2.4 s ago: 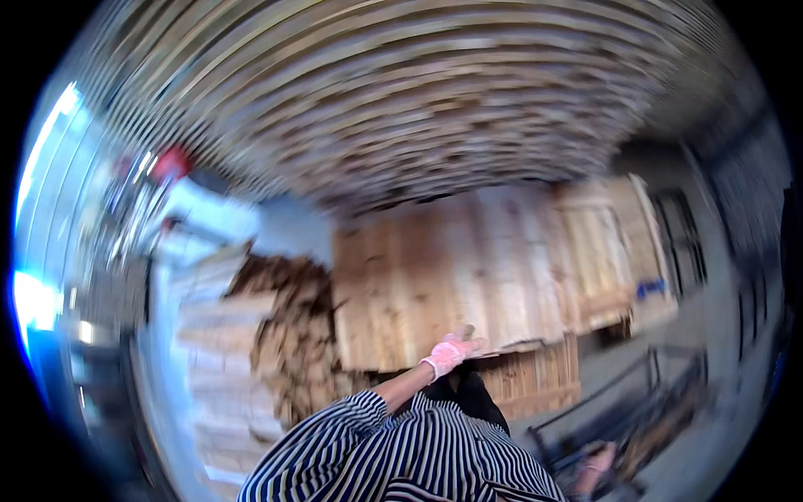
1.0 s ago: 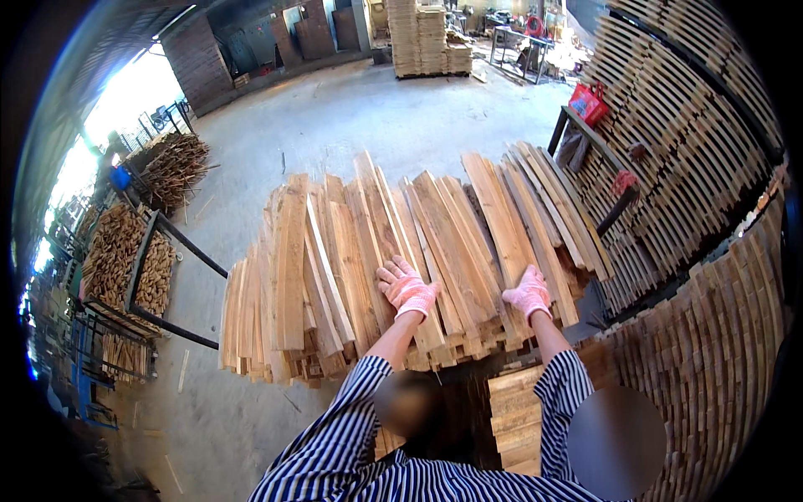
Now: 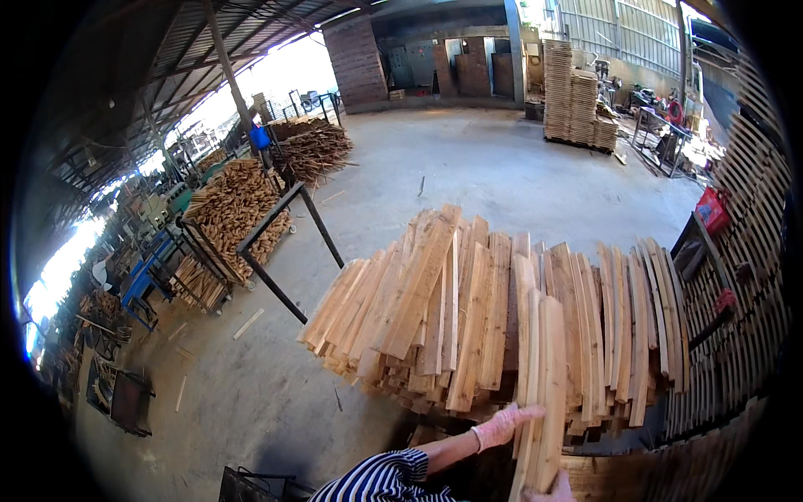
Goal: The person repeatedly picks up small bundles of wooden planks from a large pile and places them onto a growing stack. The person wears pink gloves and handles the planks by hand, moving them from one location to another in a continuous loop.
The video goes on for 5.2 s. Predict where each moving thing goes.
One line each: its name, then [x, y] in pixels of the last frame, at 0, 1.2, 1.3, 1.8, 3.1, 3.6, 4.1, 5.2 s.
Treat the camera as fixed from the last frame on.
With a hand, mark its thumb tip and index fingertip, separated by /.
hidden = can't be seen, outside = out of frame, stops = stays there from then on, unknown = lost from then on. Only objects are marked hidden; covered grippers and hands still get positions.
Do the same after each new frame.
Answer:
bundle of wooden planks: [540, 389] outside outside outside outside outside outside outside
left hand: [539, 411]/[544, 403] outside outside outside outside outside [499, 488]/[512, 487] [579, 398]/[598, 411]
right hand: [526, 494]/[557, 471] outside outside unknown

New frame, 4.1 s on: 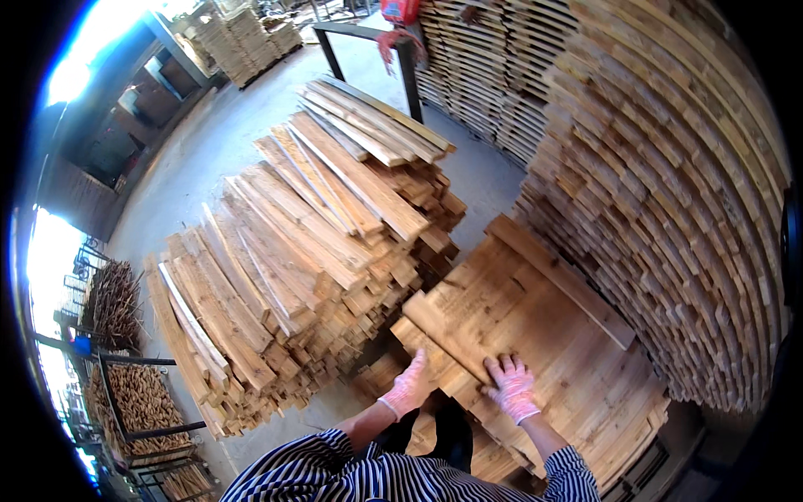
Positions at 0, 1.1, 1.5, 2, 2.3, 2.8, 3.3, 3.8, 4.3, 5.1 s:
bundle of wooden planks: hidden [302, 208] [279, 214] [361, 319] [472, 301] [643, 330] [577, 426] [595, 431] [584, 421] [630, 377]
left hand: [419, 374]/[425, 363] [344, 266]/[383, 251] [316, 260]/[341, 257] [321, 287]/[354, 281] [444, 315]/[482, 294] [616, 371]/[621, 346] [603, 412]/[594, 418] [613, 412]/[601, 418] [604, 405]/[597, 415] [559, 310]/[560, 277]
right hand: [481, 389]/[491, 358] [334, 259]/[358, 220] [293, 271]/[322, 229] [403, 430]/[428, 357] [491, 434]/[539, 372] [588, 403]/[631, 379] [613, 458]/[625, 453] [597, 446]/[610, 437] [621, 447]/[632, 441] [626, 394]/[634, 372]

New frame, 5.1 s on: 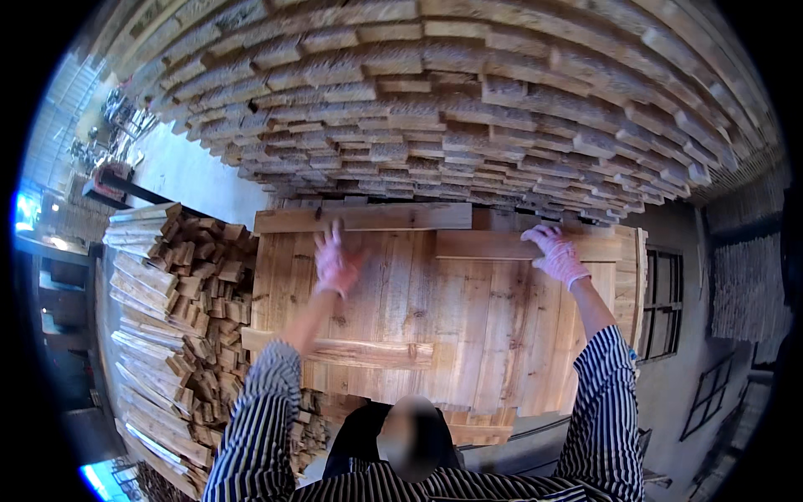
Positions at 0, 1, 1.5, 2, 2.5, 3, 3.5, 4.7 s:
pair of wooden planks: hidden [166, 350] [183, 349] [233, 326] [330, 329] [414, 349] [412, 350] [348, 318]
left hand: [366, 247]/[346, 217] [188, 336]/[159, 348] [192, 397]/[189, 387] [201, 396]/[213, 375] [268, 347]/[271, 319] [328, 351]/[337, 320] [330, 353]/[341, 322] [227, 438]/[215, 443]
right hand: [536, 265]/[525, 238] [459, 308]/[456, 268] [238, 368]/[239, 348] [216, 388]/[228, 368] [302, 384]/[331, 336] [498, 390]/[498, 363] [493, 387]/[496, 358] [455, 339]/[485, 311]

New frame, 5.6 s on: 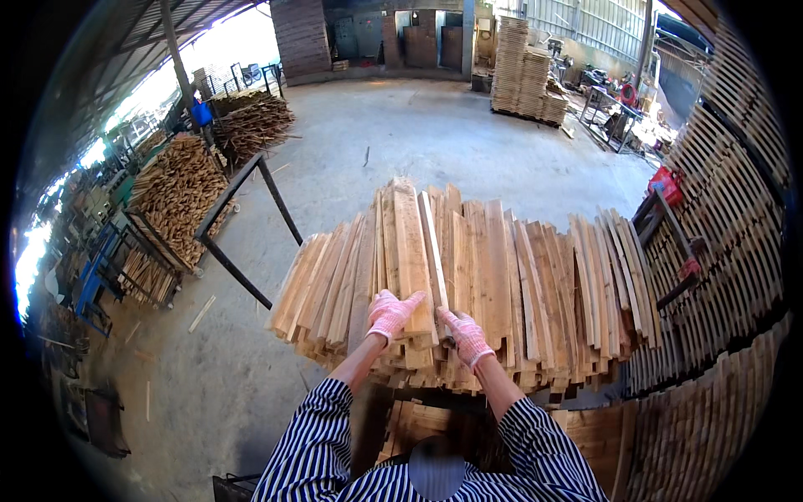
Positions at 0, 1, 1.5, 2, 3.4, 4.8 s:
bundle of wooden planks: [417, 257] [422, 293] [458, 344] [671, 411] outside [594, 458]
left hand: [420, 296]/[385, 296] [411, 319]/[426, 323] [452, 339]/[460, 337] [610, 460]/[629, 424] [579, 466]/[582, 435] [593, 441]/[604, 415]
right hand: [438, 308]/[443, 314] [458, 334]/[449, 341] [475, 407]/[485, 379] [602, 465]/[638, 440] outside [587, 465]/[600, 474]

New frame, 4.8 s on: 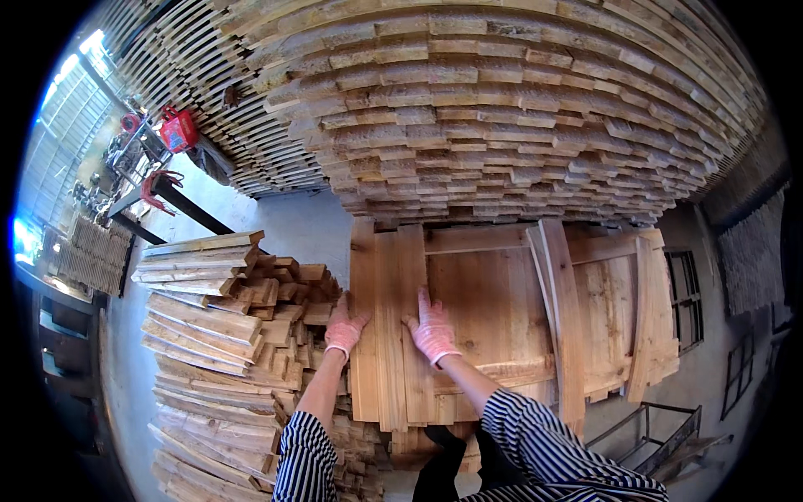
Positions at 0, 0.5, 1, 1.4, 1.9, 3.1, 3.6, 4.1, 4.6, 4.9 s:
bundle of wooden planks: [391, 324] [390, 328] [397, 325] [394, 327] [393, 327] [415, 332] [442, 301] stops
bundle of wooden planks: [193, 330] [193, 330] [193, 330] [193, 330] [193, 330] [193, 330] [193, 330] [193, 327] [218, 379] [285, 403]
left hand: [374, 313]/[343, 291] [388, 335]/[342, 295] [374, 293]/[360, 285] [370, 294]/[362, 284] [368, 290]/[361, 284] [358, 300]/[363, 289] [395, 398]/[363, 390] [366, 477]/[354, 468] [275, 451]/[304, 421] [237, 420]/[262, 378]
right hand: [410, 317]/[430, 287] [533, 316]/[557, 289] [425, 326]/[444, 300] [423, 323]/[443, 296] [511, 323]/[528, 298] [472, 322]/[496, 298] [370, 347]/[379, 304] [241, 362]/[210, 317] [243, 418]/[262, 399] [365, 489]/[349, 432]

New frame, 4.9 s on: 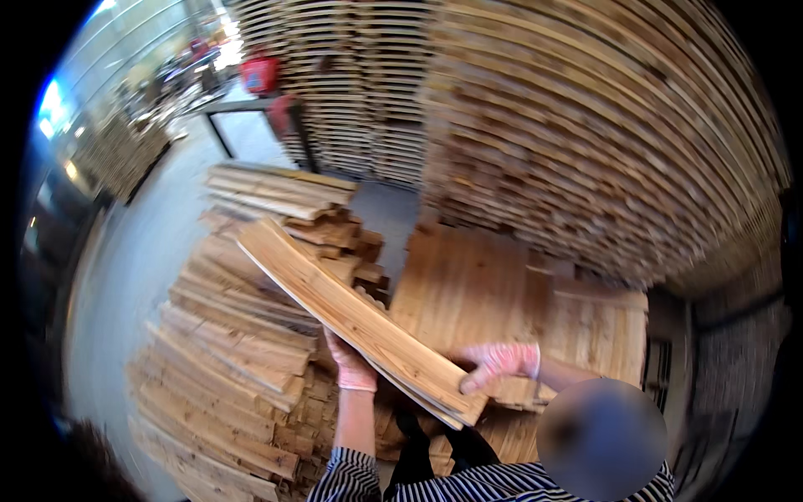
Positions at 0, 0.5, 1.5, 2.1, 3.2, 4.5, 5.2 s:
bundle of wooden planks: [464, 295] [464, 295] [464, 295] [464, 295] [464, 295] [450, 317] [455, 313]
bundle of wooden planks: [358, 324] [446, 228] [495, 333] [512, 336] [547, 329] [551, 347] [543, 341]
left hand: [323, 321]/[357, 292] [463, 269]/[453, 245] [501, 315]/[501, 318] [521, 316]/[521, 322] [539, 371]/[542, 323] [416, 291]/[393, 284] [432, 388]/[417, 388]
right hand: [451, 387]/[427, 351] [457, 309]/[485, 264] [526, 345]/[540, 333] [538, 344]/[549, 332] [565, 342]/[576, 334] [571, 350]/[582, 344] [521, 414]/[522, 413]

